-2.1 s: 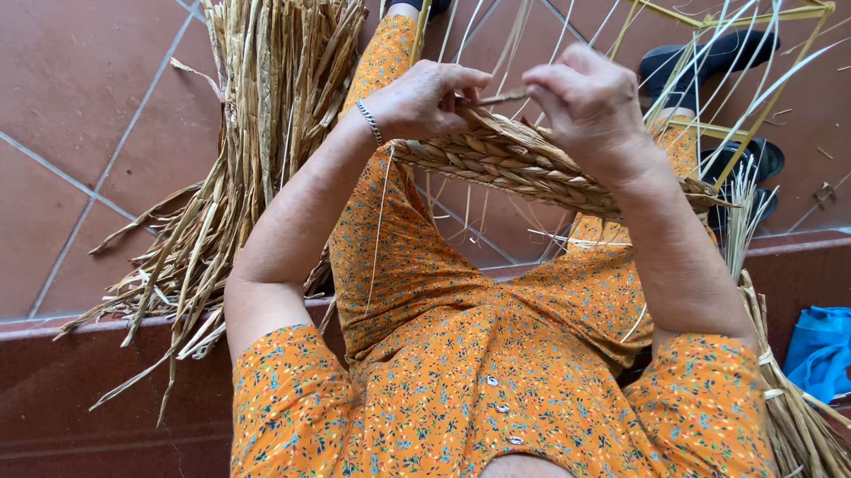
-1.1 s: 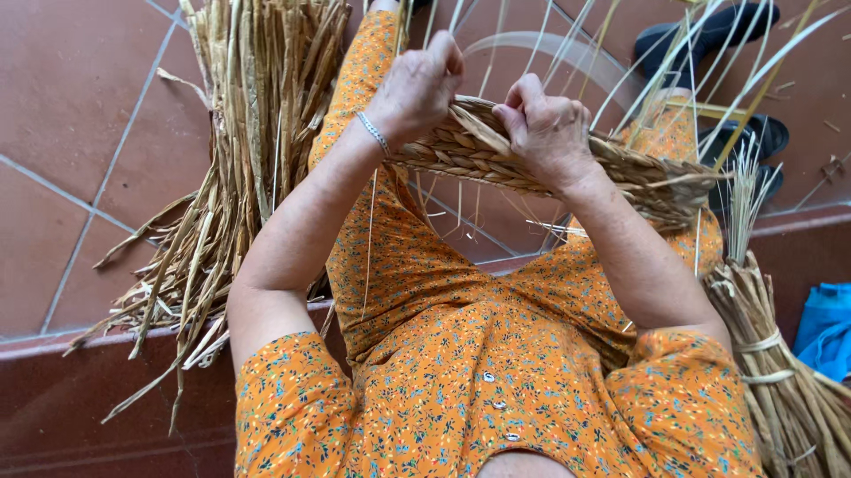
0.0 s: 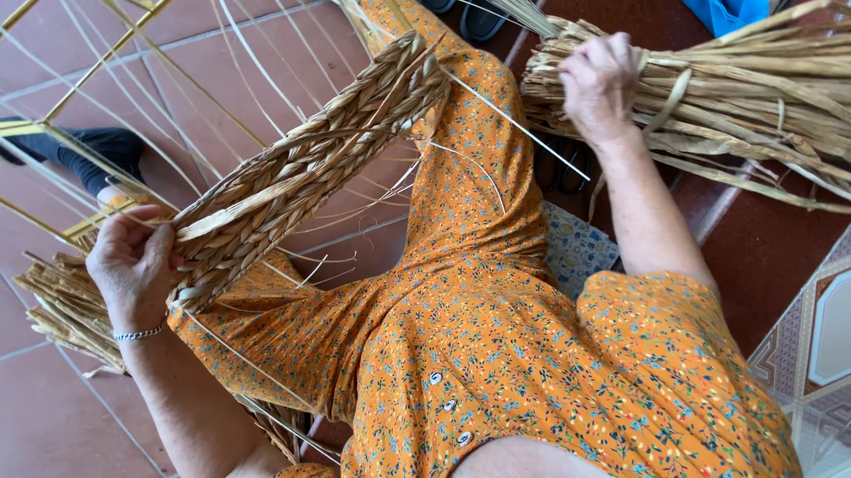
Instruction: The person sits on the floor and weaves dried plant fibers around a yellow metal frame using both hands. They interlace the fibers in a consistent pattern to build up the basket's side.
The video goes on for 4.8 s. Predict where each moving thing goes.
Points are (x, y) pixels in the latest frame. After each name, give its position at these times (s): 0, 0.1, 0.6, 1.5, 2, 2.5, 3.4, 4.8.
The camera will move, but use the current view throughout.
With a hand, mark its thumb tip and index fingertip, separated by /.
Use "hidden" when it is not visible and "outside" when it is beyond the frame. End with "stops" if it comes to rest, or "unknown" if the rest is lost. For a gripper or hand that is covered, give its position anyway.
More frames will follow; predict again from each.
yellow metal basket frame with woven fiber side: (303, 170) (303, 168) (290, 171) (271, 173) (287, 176) (342, 146) (338, 141) (335, 141)
tied bundle of dried plant fibers: (691, 96) (695, 97) (719, 91) (431, 139) stops
dried fiber strand: hidden hidden hidden hidden (620, 103) (449, 96) (442, 89) (351, 24)
left hand: (166, 225)/(158, 217) (164, 226)/(156, 216) (140, 228)/(133, 220) (117, 230)/(111, 226) (140, 229)/(131, 226) (213, 218)/(198, 220) (223, 180)/(184, 163) (240, 173)/(228, 175)
right hand: (566, 62)/(566, 72) (557, 60)/(554, 70) (598, 111)/(616, 37) (541, 94)/(550, 89) (532, 63)/(534, 60) (310, 172)/(316, 162) (271, 181)/(266, 169) (277, 142)/(293, 117)

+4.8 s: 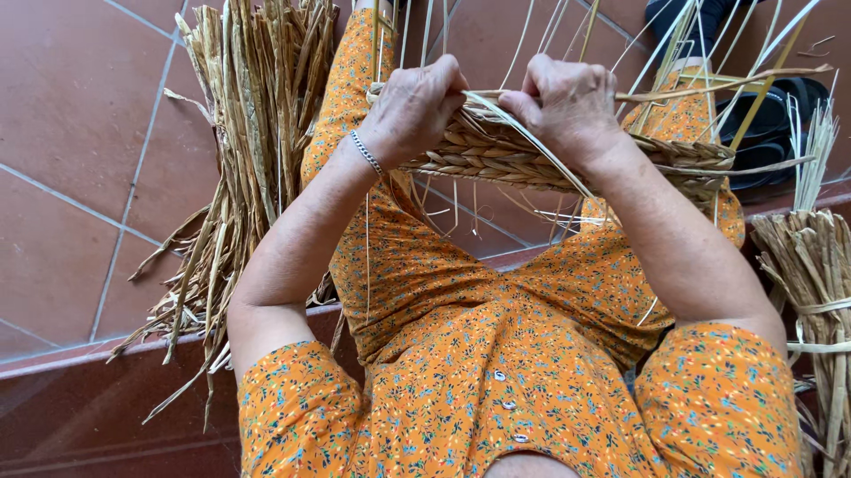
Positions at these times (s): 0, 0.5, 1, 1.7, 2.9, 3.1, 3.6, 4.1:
yellow metal basket frame with woven fiber side: (545, 143) (548, 147) (543, 148) (541, 142) (536, 147) (531, 146) (529, 150) (490, 138)
dried fiber strand: (665, 94) (664, 131) (642, 60) (658, 121) (580, 168) (605, 203) hidden hidden
left hand: (462, 88)/(455, 80) (483, 57)/(479, 31) (469, 116)/(489, 97) (477, 110)/(477, 101) (503, 133)/(494, 109) (520, 93)/(511, 85) (490, 88)/(487, 75) (440, 27)/(440, 19)
right hand: (505, 97)/(535, 95) (521, 136)/(531, 117) (553, 81)/(548, 74) (522, 99)/(536, 85) (578, 63)/(584, 69) (595, 94)/(597, 87) (526, 111)/(557, 110) (758, 260)/(763, 262)

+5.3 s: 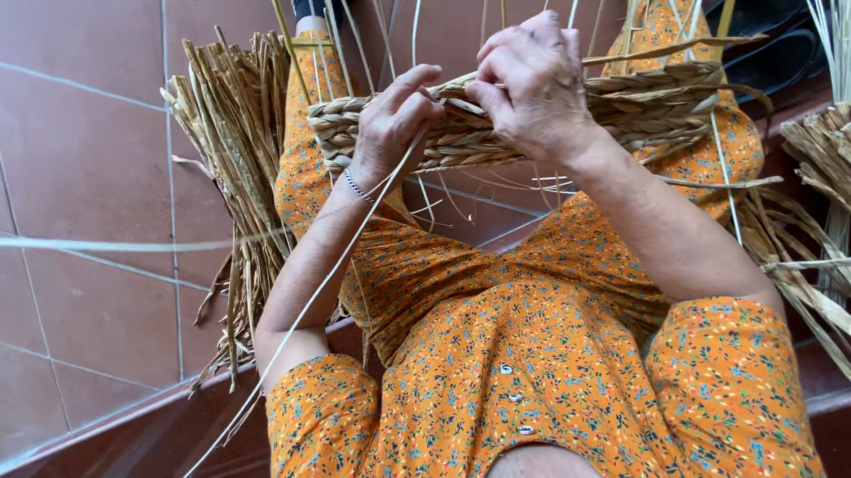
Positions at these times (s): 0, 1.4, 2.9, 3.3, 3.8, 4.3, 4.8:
yellow metal basket frame with woven fiber side: (512, 122) (493, 118) (496, 117) (493, 119) (497, 119) (490, 124) (490, 120)
dried fiber strand: (612, 58) (651, 25) (603, 86) (613, 68) (482, 0) (506, 2) (513, 36)
left hand: (440, 109)/(431, 110) (482, 94)/(476, 69) (461, 38)/outside (481, 96)/(494, 75) (476, 42)/(463, 26) (485, 68)/(478, 56) outside
right hand: (477, 87)/(490, 91) (517, 43)/(515, 27) (540, 104)/(540, 84) (595, 73)/(602, 62) (508, 22)/(498, 9) (499, 33)/(500, 27) (511, 34)/(516, 36)

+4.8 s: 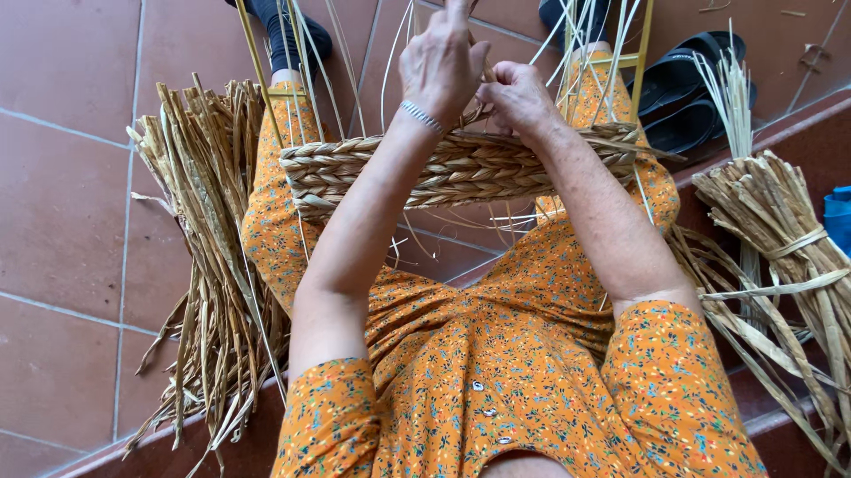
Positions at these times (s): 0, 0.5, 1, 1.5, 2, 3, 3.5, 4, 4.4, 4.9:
dried fiber strand: (481, 93) (497, 63) (556, 156) (566, 131) (573, 110) (532, 101) (541, 177) (546, 160) hidden hidden
left hand: (481, 50)/(465, 12) (431, 103)/(428, 91) (442, 126)/(446, 129) (465, 110)/(450, 102) (471, 119)/(465, 114) (472, 115)/(479, 95) (469, 104)/(458, 101) (472, 100)/(459, 79) (491, 104)/(486, 105) (498, 158)/(486, 135)
right hand: (480, 91)/(484, 93) (481, 106)/(472, 104) (540, 154)/(522, 156) (644, 162)/(654, 170) (516, 160)/(518, 140) (531, 104)/(537, 92) (524, 143)/(545, 143) (554, 142)/(569, 152) (528, 184)/(532, 148) (566, 92)/(565, 94)

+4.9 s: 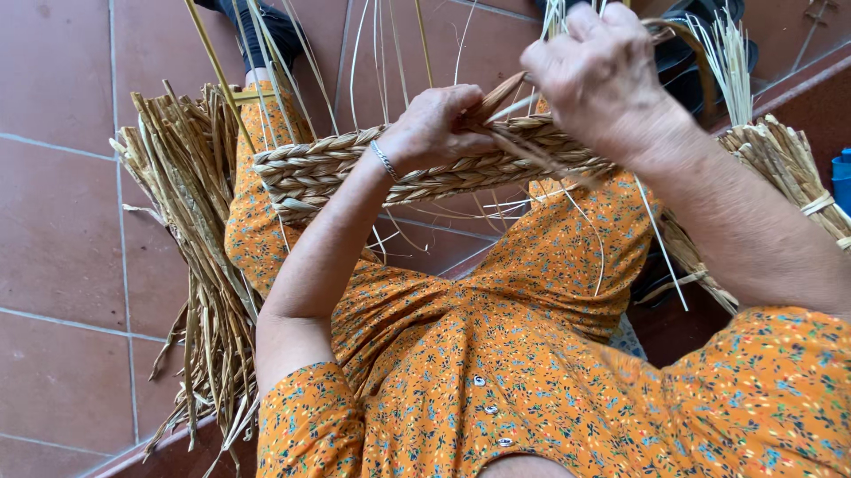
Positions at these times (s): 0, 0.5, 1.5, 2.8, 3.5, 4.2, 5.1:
yellow metal basket frame with woven fiber side: (439, 159) (438, 156) (435, 156) (413, 150) (403, 144) (413, 149) (434, 154)
left hand: (487, 141)/(473, 118) (474, 114)/(471, 103) (483, 122)/(501, 100) (455, 86)/(450, 86) (433, 84)/(429, 79) (482, 129)/(484, 106) (522, 176)/(523, 175)
right hand: (551, 67)/(550, 69) (496, 110)/(523, 99) (548, 92)/(549, 85) (717, 137)/(719, 140) (642, 206)/(644, 206) (712, 166)/(725, 169) (552, 194)/(558, 163)

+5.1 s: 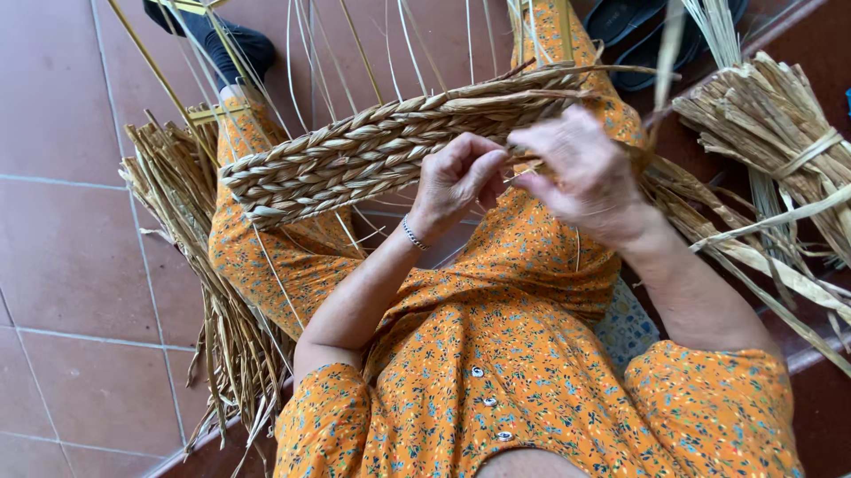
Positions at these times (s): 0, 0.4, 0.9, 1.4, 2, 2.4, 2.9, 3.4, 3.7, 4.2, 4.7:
yellow metal basket frame with woven fiber side: (406, 146) (400, 150) (400, 154) (406, 149) (405, 151) (404, 153) (404, 150) (400, 154) (399, 154) (386, 145) (386, 144)
long dried fiber strand: (652, 126) (631, 96) (635, 85) (623, 69) (649, 92) (669, 95) (626, 51) (663, 75) (678, 74) (640, 106) (646, 60)
left hand: (498, 157)/(500, 156) (447, 88)/(436, 74) (449, 128)/(441, 126) (447, 85)/(423, 28) (457, 87)/(469, 66) (463, 117)/(477, 61) (506, 91)/(476, 88) (462, 108)/(461, 100) (455, 71)/(446, 52) (433, 75)/(427, 54) (513, 119)/(518, 86)
right hand: (531, 172)/(529, 139) (501, 76)/(507, 75) (471, 98)/(490, 91) (582, 75)/(589, 74) (518, 112)/(518, 102) (517, 85)/(528, 81) (515, 67)/(524, 56) (489, 83)/(531, 66) (545, 78)/(570, 74) (643, 88)/(651, 97) (716, 7)/(698, 10)

